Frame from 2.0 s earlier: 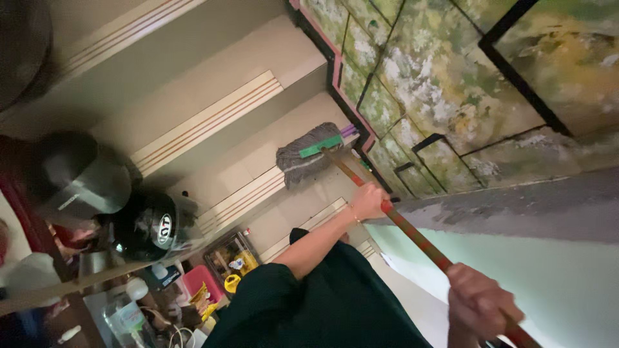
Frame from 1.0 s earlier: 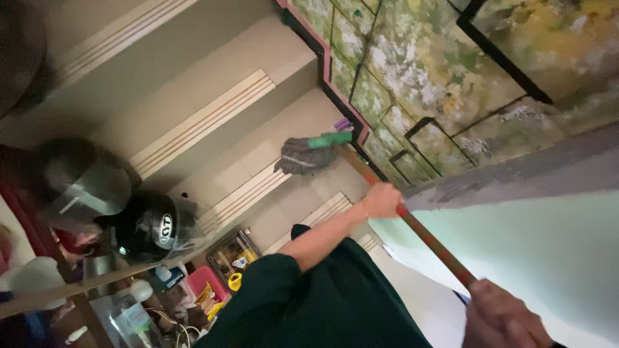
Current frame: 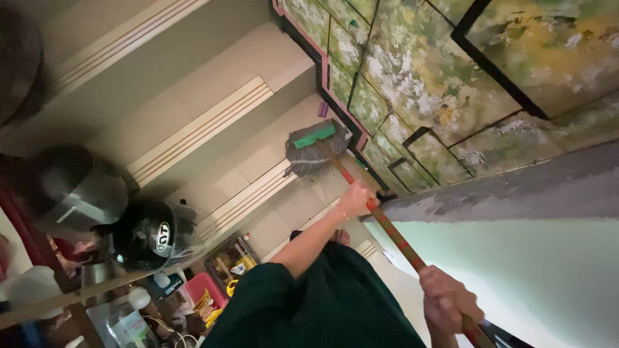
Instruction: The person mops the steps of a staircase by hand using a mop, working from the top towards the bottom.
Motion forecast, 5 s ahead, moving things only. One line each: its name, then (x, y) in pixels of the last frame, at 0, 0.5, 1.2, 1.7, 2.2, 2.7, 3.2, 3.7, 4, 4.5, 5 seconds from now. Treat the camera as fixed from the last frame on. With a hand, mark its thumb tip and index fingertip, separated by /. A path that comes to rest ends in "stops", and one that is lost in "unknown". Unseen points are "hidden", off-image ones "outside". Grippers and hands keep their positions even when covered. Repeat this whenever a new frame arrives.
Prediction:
string mop with green clamp and red handle: (347, 177) (348, 179) (358, 172) (354, 168) (358, 161) (365, 173) (355, 167) (330, 178) (328, 204) (323, 165) (359, 156)
left hand: (372, 203)/(367, 200) (353, 176)/(357, 172) (380, 203)/(382, 194) (377, 197)/(381, 188) (374, 189)/(373, 183) (365, 171)/(364, 168) (376, 195)/(376, 189) (365, 198)/(362, 197) (336, 200)/(334, 202) (364, 177)/(359, 179) (370, 158)/(367, 155)
right hand: (442, 292)/(437, 300) (402, 256)/(403, 264) (445, 283)/(446, 290) (453, 276)/(453, 282) (450, 262)/(454, 272) (422, 244)/(424, 252) (452, 274)/(453, 286) (440, 267)/(442, 273) (416, 236)/(424, 244) (432, 224)/(438, 231) (428, 204)/(433, 207)

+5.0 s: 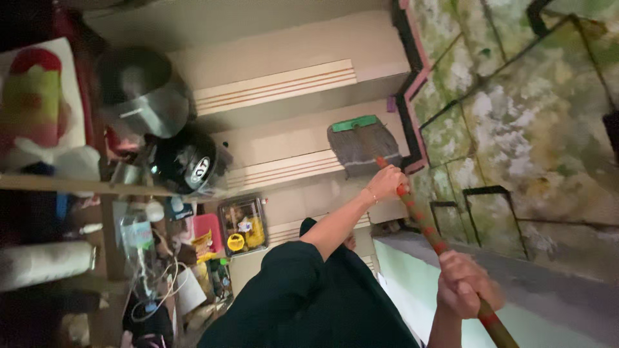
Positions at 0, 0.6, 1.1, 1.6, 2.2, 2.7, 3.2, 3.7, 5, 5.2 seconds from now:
string mop with green clamp and red handle: (400, 190) (331, 200) (295, 208) (300, 204) (306, 206) (365, 186) (414, 198) (371, 182) (396, 206) (413, 209)
left hand: (402, 190)/(401, 186) (336, 187)/(333, 190) (305, 191)/(301, 196) (310, 188)/(307, 192) (314, 191)/(311, 198) (370, 177)/(366, 181) (416, 198)/(413, 196) (373, 181)/(370, 179) (397, 199)/(391, 198) (405, 209)/(408, 201)
right hand: (462, 286)/(463, 289) (415, 263)/(421, 269) (354, 284)/(366, 285) (363, 272)/(375, 277) (381, 272)/(397, 273) (437, 268)/(447, 272) (472, 297)/(478, 309) (431, 269)/(436, 277) (466, 312)/(468, 320) (470, 320)/(480, 330)

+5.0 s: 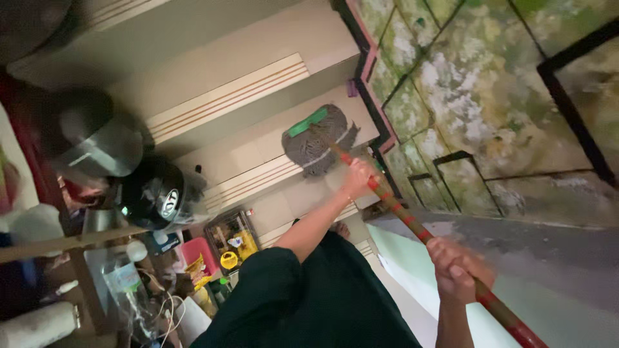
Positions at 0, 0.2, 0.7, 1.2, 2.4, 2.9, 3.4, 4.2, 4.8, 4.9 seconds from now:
string mop with green clamp and red handle: (373, 184) (391, 183) (373, 186) (383, 171) (395, 205) (352, 206) (357, 236) (357, 282) (375, 273) (368, 265)
left hand: (379, 178)/(372, 178) (389, 185)/(391, 177) (397, 218)/(400, 211) (411, 206)/(412, 203) (400, 184)/(390, 193) (399, 188)/(383, 197) (408, 227)/(396, 238) (359, 253)/(355, 255) (374, 252)/(371, 250) (367, 241)/(365, 241)
right hand: (451, 269)/(457, 277) (458, 276)/(470, 283) (493, 333)/(487, 339) outside (530, 231)/(528, 227) (542, 190)/(539, 196) (484, 262)/(484, 260) outside outside outside

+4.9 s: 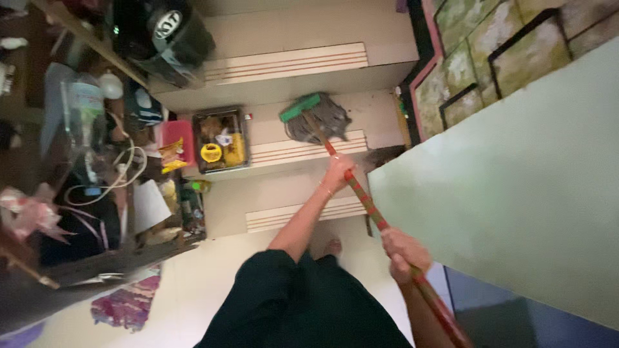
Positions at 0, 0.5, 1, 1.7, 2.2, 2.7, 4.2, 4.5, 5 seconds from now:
string mop with green clamp and red handle: (350, 178) (364, 188) (352, 190) (369, 179) (384, 174) (376, 180) (380, 177) (379, 196) (376, 203)
left hand: (355, 172)/(353, 171) (369, 193)/(367, 176) (350, 184)/(347, 181) (370, 169)/(374, 170) (395, 207)/(394, 204) (376, 169)/(381, 171) (371, 171)/(376, 165) (377, 191)/(375, 186) (369, 203)/(374, 191)
right hand: (402, 255)/(406, 263) (415, 267)/(415, 271) (394, 269)/(393, 282) (376, 254)/(376, 261) (418, 336)/(411, 330) (385, 255)/(382, 255) (396, 248)/(393, 255) (396, 276)/(389, 280) (390, 279)/(389, 285)

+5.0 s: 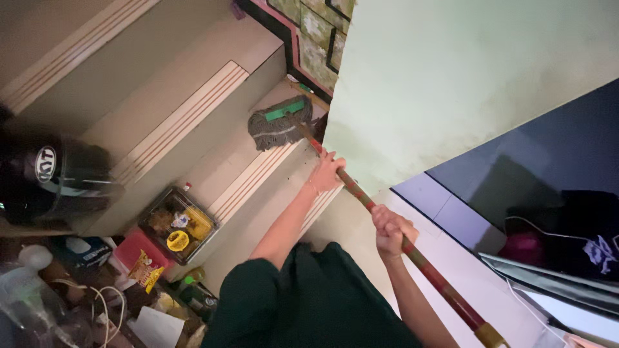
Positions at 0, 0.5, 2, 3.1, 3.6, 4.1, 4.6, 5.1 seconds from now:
string mop with green clamp and red handle: (343, 176) (344, 191) (338, 158) (333, 165) (335, 163) (347, 173) (355, 176) (340, 171)
left hand: (344, 180)/(341, 168) (344, 183)/(334, 173) (340, 154)/(340, 150) (339, 159)/(336, 157) (335, 163)/(336, 158) (350, 172)/(347, 169) (359, 176)/(355, 173) (344, 168)/(339, 164)
right hand: (387, 228)/(390, 234) (381, 240)/(384, 247) (381, 201)/(386, 210) (364, 213)/(373, 222) (372, 205)/(380, 218) (389, 220)/(390, 235) (398, 229)/(399, 246) (382, 214)/(377, 223)

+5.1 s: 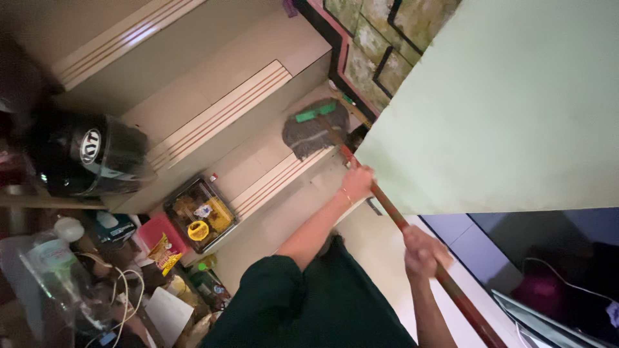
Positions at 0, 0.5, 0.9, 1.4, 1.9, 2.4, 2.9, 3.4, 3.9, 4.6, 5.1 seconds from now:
string mop with green clamp and red handle: (375, 189) (381, 191) (375, 186) (374, 174) (367, 191) (310, 200) (355, 177) (333, 175) (327, 201) (312, 252) (345, 220)
left hand: (374, 183)/(369, 178) (380, 183)/(375, 178) (396, 211)/(390, 206) (407, 206)/(403, 202) (365, 189)/(364, 185) (313, 186)/(311, 190) (358, 169)/(354, 171) (376, 186)/(370, 182) (377, 207)/(370, 207) (310, 242)/(308, 242) (350, 202)/(346, 208)
right hand: (423, 248)/(415, 254) (421, 257)/(421, 266) (449, 298)/(446, 312) (499, 333)/(490, 328) (417, 250)/(423, 259) (371, 241)/(383, 245) (415, 223)/(423, 232) (453, 232)/(457, 233) (477, 275)/(477, 277) (382, 254)/(382, 257) (377, 247)/(387, 250)

